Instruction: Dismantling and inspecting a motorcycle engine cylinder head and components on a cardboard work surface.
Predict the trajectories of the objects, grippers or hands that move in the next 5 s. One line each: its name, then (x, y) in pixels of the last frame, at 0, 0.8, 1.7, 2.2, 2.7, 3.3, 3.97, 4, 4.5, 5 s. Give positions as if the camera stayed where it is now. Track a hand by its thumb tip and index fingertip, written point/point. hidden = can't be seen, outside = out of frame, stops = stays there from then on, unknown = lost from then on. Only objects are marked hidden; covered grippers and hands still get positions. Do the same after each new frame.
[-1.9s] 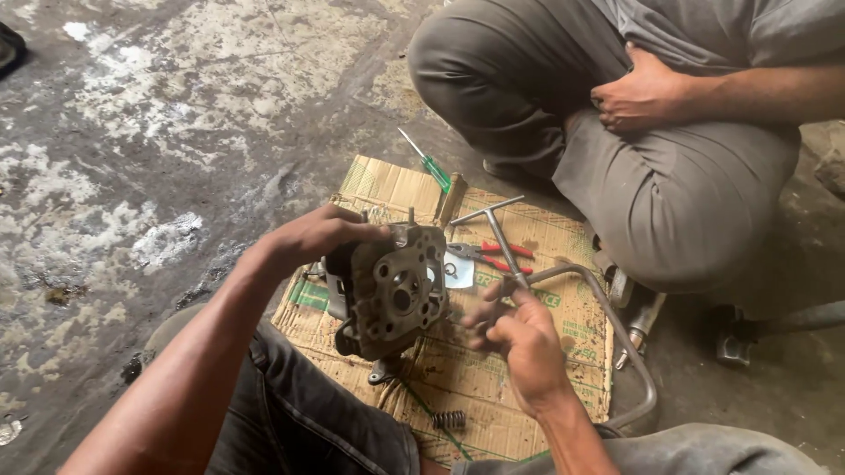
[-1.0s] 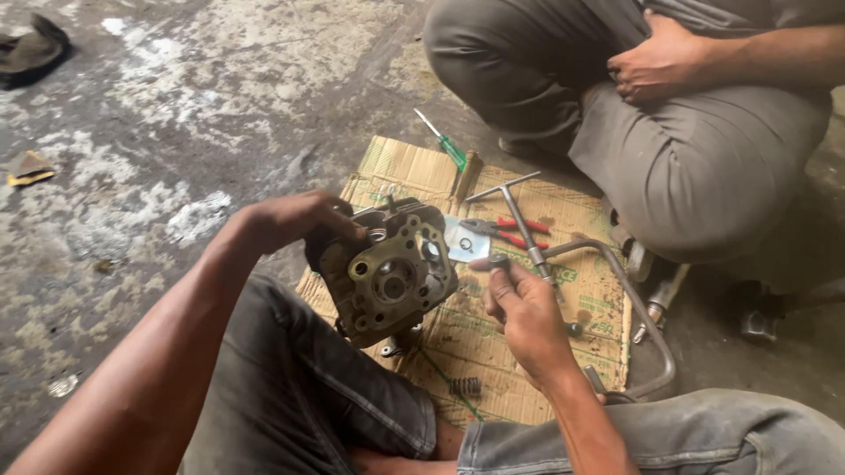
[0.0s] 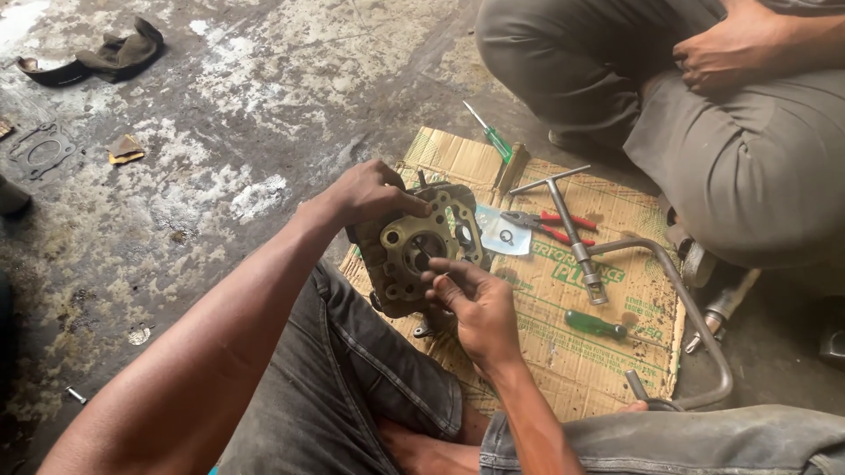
motorcycle cylinder head: (416, 251) (415, 256) (433, 260) (429, 263) (426, 265) (425, 254) stops
engine valve: (429, 267) (428, 267) (459, 278) (448, 276) (448, 286) (438, 266) (440, 266) (441, 266) (434, 262) (443, 271)
left hand: (421, 213)/(403, 207) (423, 225)/(404, 210) (448, 237)/(426, 213) (447, 235)/(410, 225) (444, 228)/(404, 223) (438, 218)/(400, 214) (431, 217)/(401, 206) (431, 216)/(401, 205) (428, 219)/(403, 207) (431, 226)/(403, 211)
right hand: (437, 282)/(431, 264) (435, 288)/(430, 275) (461, 286)/(464, 272) (431, 269)/(444, 260) (457, 302)/(468, 302) (455, 282)/(450, 268) (439, 278)/(444, 263) (439, 277)/(445, 261) (435, 267)/(433, 261) (438, 273)/(431, 266)

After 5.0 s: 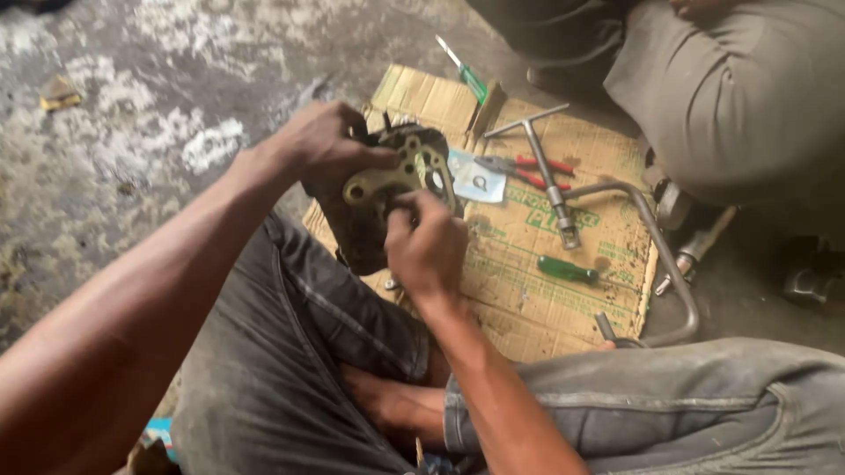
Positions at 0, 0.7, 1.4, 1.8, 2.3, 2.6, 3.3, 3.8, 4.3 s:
motorcycle cylinder head: (383, 195) (387, 197) (392, 205) (399, 222) (457, 208) (471, 213) (454, 240) stops
left hand: (390, 165)/(363, 152) (402, 162)/(365, 156) (408, 169)/(368, 163) (431, 149)/(388, 162) (512, 130)/(433, 147) (416, 135)/(441, 165) (438, 185)/(444, 183) (438, 186)/(442, 176) (440, 184)/(441, 183)
right hand: (397, 214)/(390, 207) (418, 209)/(409, 197) (414, 202)/(431, 202) (442, 201)/(443, 195) (476, 221)/(504, 187) (515, 214)/(515, 174) (529, 229)/(515, 224) (478, 335)/(516, 328) (470, 329)/(504, 304)

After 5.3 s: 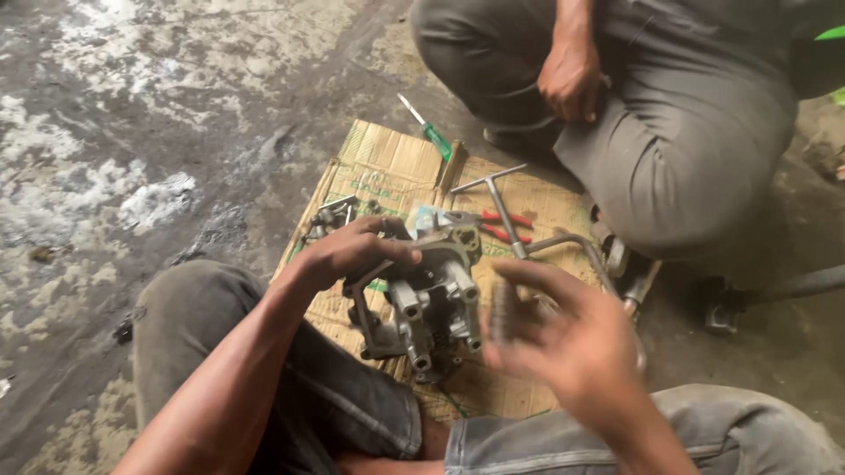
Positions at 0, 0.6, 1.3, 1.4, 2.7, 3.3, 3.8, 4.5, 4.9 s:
coiled valve spring: (502, 311) (500, 242) (508, 245) (508, 253) (436, 271) (462, 234) (488, 252) (430, 270) (418, 285)
left hand: (413, 260)/(406, 235) (412, 265)/(394, 234) (413, 260)/(401, 245) (414, 260)/(403, 248) (409, 258)/(404, 244) (410, 259)/(403, 246) (410, 258)/(406, 250) (414, 273)/(395, 237) (396, 289)/(398, 256)
right hand: (498, 357)/(501, 276) (492, 260)/(501, 211) (526, 231)/(496, 235) (527, 235)/(494, 240) (433, 287)/(430, 255) (470, 253)/(463, 230) (503, 251)/(483, 227) (442, 292)/(433, 243) (475, 198)/(474, 201)

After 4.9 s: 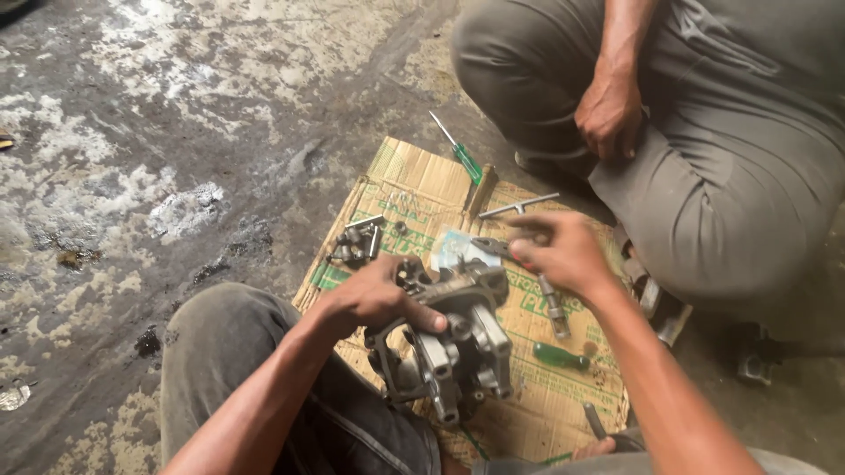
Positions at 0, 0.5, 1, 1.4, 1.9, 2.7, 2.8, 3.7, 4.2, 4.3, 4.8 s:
motorcycle cylinder head: (438, 339) (437, 339) (436, 336) (439, 335) (442, 332) (468, 362) (465, 363) (463, 366) (462, 367) (462, 367) (454, 384)
coiled valve spring: (457, 325) (455, 324) (454, 318) (454, 316) (460, 311) (490, 330) (487, 332) (481, 350) hidden hidden hidden
small round spring retainer: hidden hidden (470, 243) (457, 311) (466, 314) (499, 331) (496, 333) hidden hidden hidden hidden
T-handle valve spring compressor clamp: (551, 297) (551, 297) (551, 297) (551, 297) (551, 297) (551, 297) (551, 297) (560, 302) (577, 307) (608, 301) (571, 335)
left hand: (434, 328)/(433, 287) (430, 323)/(427, 278) (434, 322)/(416, 272) (442, 321)/(415, 268) (441, 313)/(409, 266) (477, 318)/(451, 291) (474, 319)/(449, 296) (472, 356)/(459, 281) (470, 355)/(463, 297) (469, 357)/(463, 295) (466, 370)/(462, 316)
right hand: (518, 231)/(514, 233) (412, 227)/(404, 224) (475, 258)/(465, 243) (470, 320)/(467, 302) (481, 375)/(503, 310) (503, 399)/(523, 389) (501, 398)/(528, 389) (552, 341)/(557, 286) (563, 351)/(582, 301) (576, 349)/(607, 309) (514, 310)/(552, 293)

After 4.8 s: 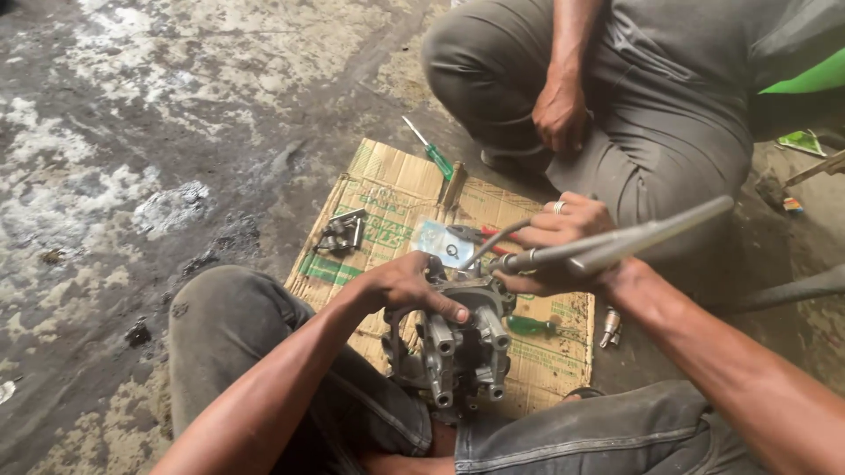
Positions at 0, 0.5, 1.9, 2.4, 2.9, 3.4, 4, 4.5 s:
coiled valve spring: hidden (475, 295) (464, 310) (466, 310) (465, 314) (462, 312) stops
T-handle valve spring compressor clamp: (548, 255) (533, 279) (515, 306) (517, 297) (520, 301) (517, 295) stops
left hand: (458, 323)/(449, 287) (458, 319)/(441, 288) (451, 314)/(434, 295) (448, 317)/(436, 284) (449, 259)/(449, 285) (451, 274)/(456, 294) (446, 274)/(451, 291) (446, 273)/(447, 291)
right hand: (498, 267)/(527, 251) (488, 305)/(524, 278) (477, 321)/(506, 299) (485, 317)/(512, 294) (481, 318)/(517, 300) (482, 318)/(513, 296) (517, 321)/(491, 281) (516, 311)/(512, 266)

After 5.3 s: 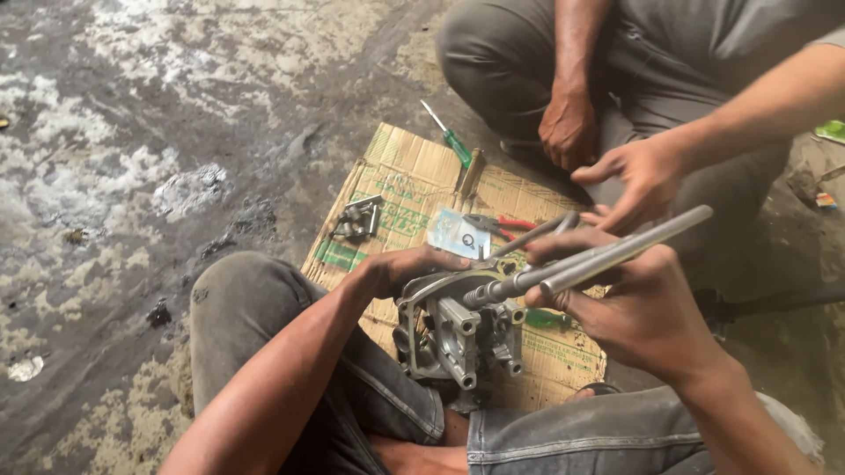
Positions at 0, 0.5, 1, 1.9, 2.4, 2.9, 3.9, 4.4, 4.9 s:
T-handle valve spring compressor clamp: (535, 278) (550, 270) (564, 272) (555, 274) (541, 275) (550, 270) (550, 279) stops
right hand: (540, 292)/(536, 254) (535, 291)/(529, 262) (550, 290)/(552, 262) (554, 276)/(550, 261) (620, 372)/(654, 344) (607, 214)/(612, 139) (677, 260)/(644, 227) (682, 258)/(624, 211) (641, 282)/(626, 238)

